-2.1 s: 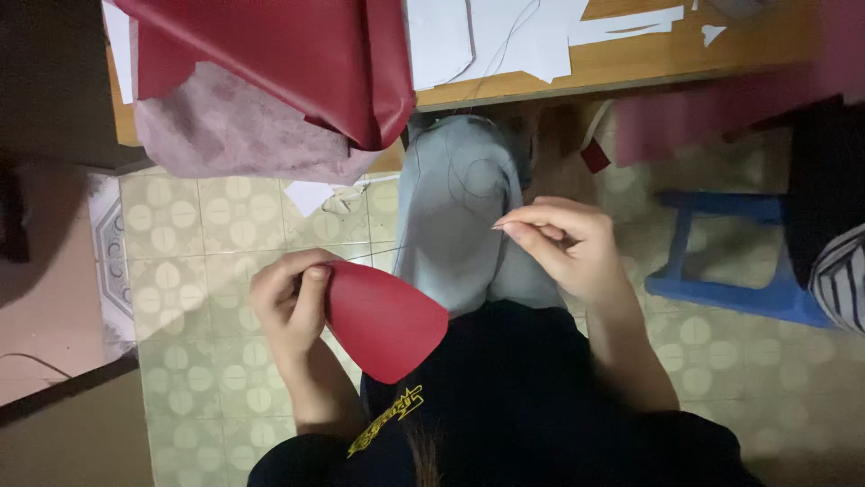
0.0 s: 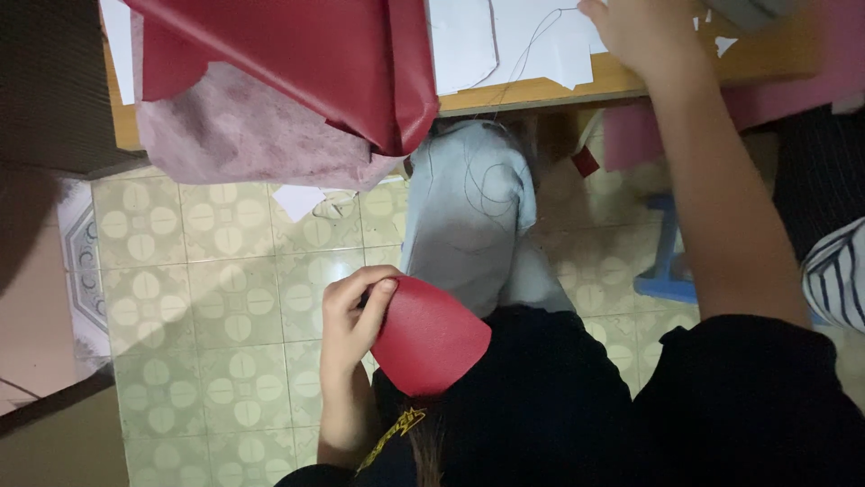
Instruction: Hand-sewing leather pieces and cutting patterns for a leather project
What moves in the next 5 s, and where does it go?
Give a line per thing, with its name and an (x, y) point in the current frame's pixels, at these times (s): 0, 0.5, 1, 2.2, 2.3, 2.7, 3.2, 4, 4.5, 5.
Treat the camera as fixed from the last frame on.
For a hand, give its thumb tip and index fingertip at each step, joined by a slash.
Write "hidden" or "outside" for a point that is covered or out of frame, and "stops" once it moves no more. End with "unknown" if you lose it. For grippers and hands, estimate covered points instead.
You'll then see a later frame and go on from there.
red leather piece with white backing: (428, 335) (429, 338) (429, 334) outside outside outside outside outside outside outside
sewing needle with black thread: hidden (568, 1) (584, 1) hidden hidden hidden outside outside outside outside
left hand: (390, 278)/(400, 282) (391, 278)/(404, 279) (391, 276)/(401, 280) outside outside outside outside outside outside outside

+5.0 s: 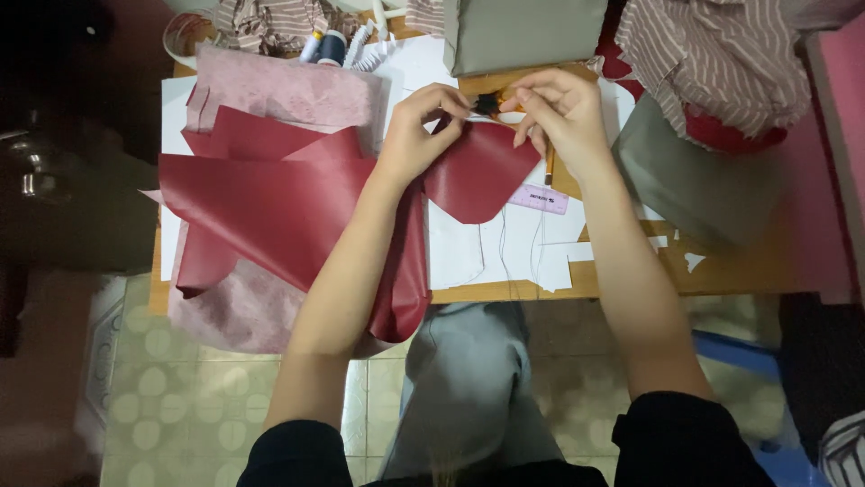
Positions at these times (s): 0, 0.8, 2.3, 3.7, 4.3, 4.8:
red leather piece with white backing: (480, 169) (473, 170) (486, 144) (488, 78) (489, 77) (476, 99)
sewing needle with black thread: (508, 92) (514, 89) (527, 81) (523, 76) (523, 76) (511, 92)
left hand: (458, 122)/(463, 125) (445, 109)/(448, 105) (460, 104)/(463, 89) (469, 121)/(466, 90) (469, 118)/(471, 97) (454, 97)/(446, 106)
right hand: (519, 91)/(514, 91) (521, 92)/(522, 88) (539, 80)/(536, 87) (532, 83)/(532, 81) (532, 84)/(532, 80) (518, 99)/(518, 93)

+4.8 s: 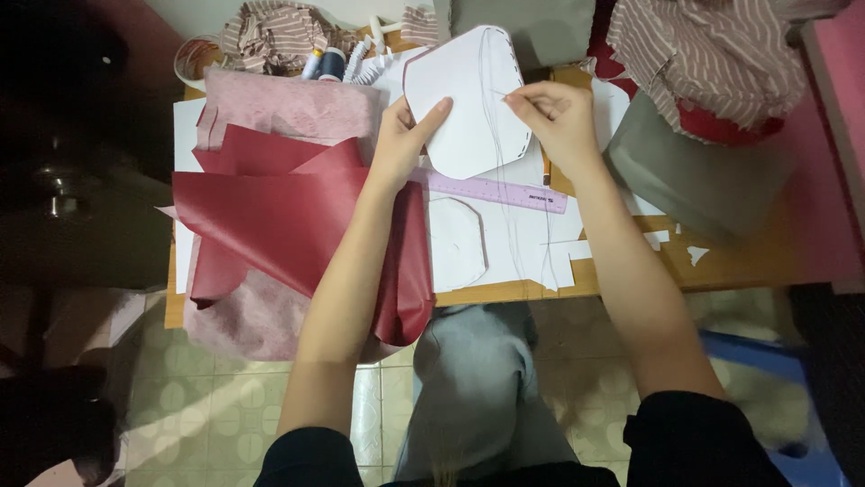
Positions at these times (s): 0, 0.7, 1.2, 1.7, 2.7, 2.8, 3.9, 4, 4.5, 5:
red leather piece with white backing: (468, 103) (483, 134) stops
sewing needle with black thread: (501, 95) (530, 81) (532, 80) (534, 82) (533, 77) (533, 77) (529, 82) stops
left hand: (446, 102)/(440, 111) (461, 117)/(458, 128) (459, 116)/(450, 135) (459, 113)/(428, 136) (457, 111)/(431, 134) (458, 110)/(429, 134) (456, 113)/(458, 114) (457, 113)/(461, 109) (458, 116)/(462, 103) (456, 120)/(468, 99)
right hand: (508, 101)/(508, 95) (532, 83)/(535, 108) (535, 84)/(536, 106) (537, 86)/(536, 108) (537, 82)/(540, 111) (537, 82)/(541, 112) (532, 86)/(541, 114) (533, 87)/(547, 114) (531, 91)/(535, 122) (528, 87)/(530, 119)

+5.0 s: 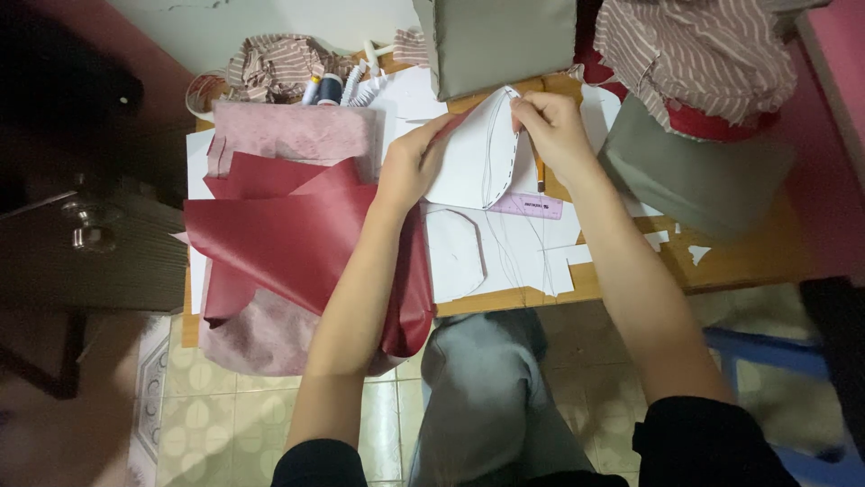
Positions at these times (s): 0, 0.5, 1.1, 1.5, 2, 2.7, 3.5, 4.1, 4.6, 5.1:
right hand: (513, 100)/(518, 131) (516, 99)/(518, 126) (538, 76)/(512, 114) (525, 85)/(512, 93) (513, 96)/(511, 96) (513, 96)/(512, 97) (512, 97)/(514, 95) (513, 91)/(512, 92) (513, 93)/(514, 90) (511, 96)/(516, 80)

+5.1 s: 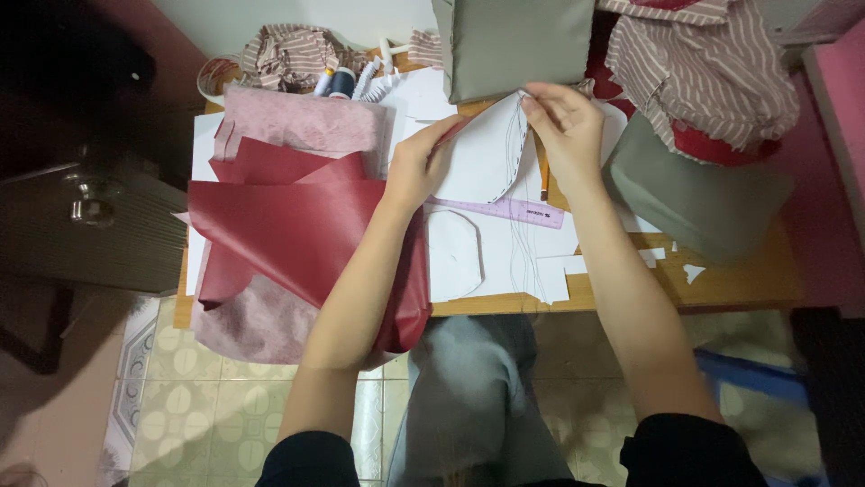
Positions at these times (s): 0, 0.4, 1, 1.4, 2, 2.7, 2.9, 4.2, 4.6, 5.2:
red leather piece with white backing: (481, 152) (486, 155) (482, 143) (487, 152) (485, 147) (490, 160) (475, 178) (456, 194) (457, 195) (452, 186)
sewing needle with black thread: (522, 93) (524, 97) (521, 98) (529, 96) (525, 95) (523, 97) (505, 113) (468, 133) (469, 131) (450, 117)
left hand: (450, 139)/(463, 120) (450, 144)/(466, 122) (451, 133)/(454, 128) (459, 139)/(461, 136) (455, 135)/(460, 133) (417, 132)/(459, 135) (451, 131)/(464, 121) (458, 129)/(461, 135) (460, 128)/(463, 135) (441, 109)/(448, 112)
right hand: (523, 102)/(529, 87) (525, 101)/(532, 95) (519, 103)/(512, 106) (534, 93)/(525, 102) (527, 100)/(524, 94) (526, 100)/(525, 96) (507, 116)/(507, 107) (478, 140)/(474, 127) stops

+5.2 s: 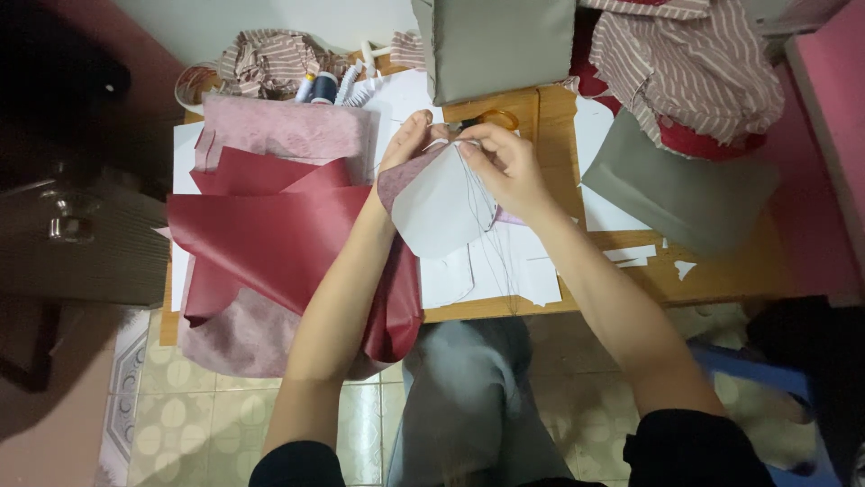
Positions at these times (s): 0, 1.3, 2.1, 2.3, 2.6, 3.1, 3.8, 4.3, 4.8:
sewing needle with black thread: (434, 126) (415, 117) (402, 114) (398, 112) (401, 112) (389, 111) (384, 109) (388, 110) (435, 129)
left hand: (424, 118)/(432, 121) (405, 110)/(411, 110) (391, 108)/(397, 107) (388, 107)/(394, 106) (393, 108)/(398, 107) (384, 107)/(389, 105) (373, 104)/(378, 105) (381, 101)/(387, 107) (431, 121)/(431, 118)

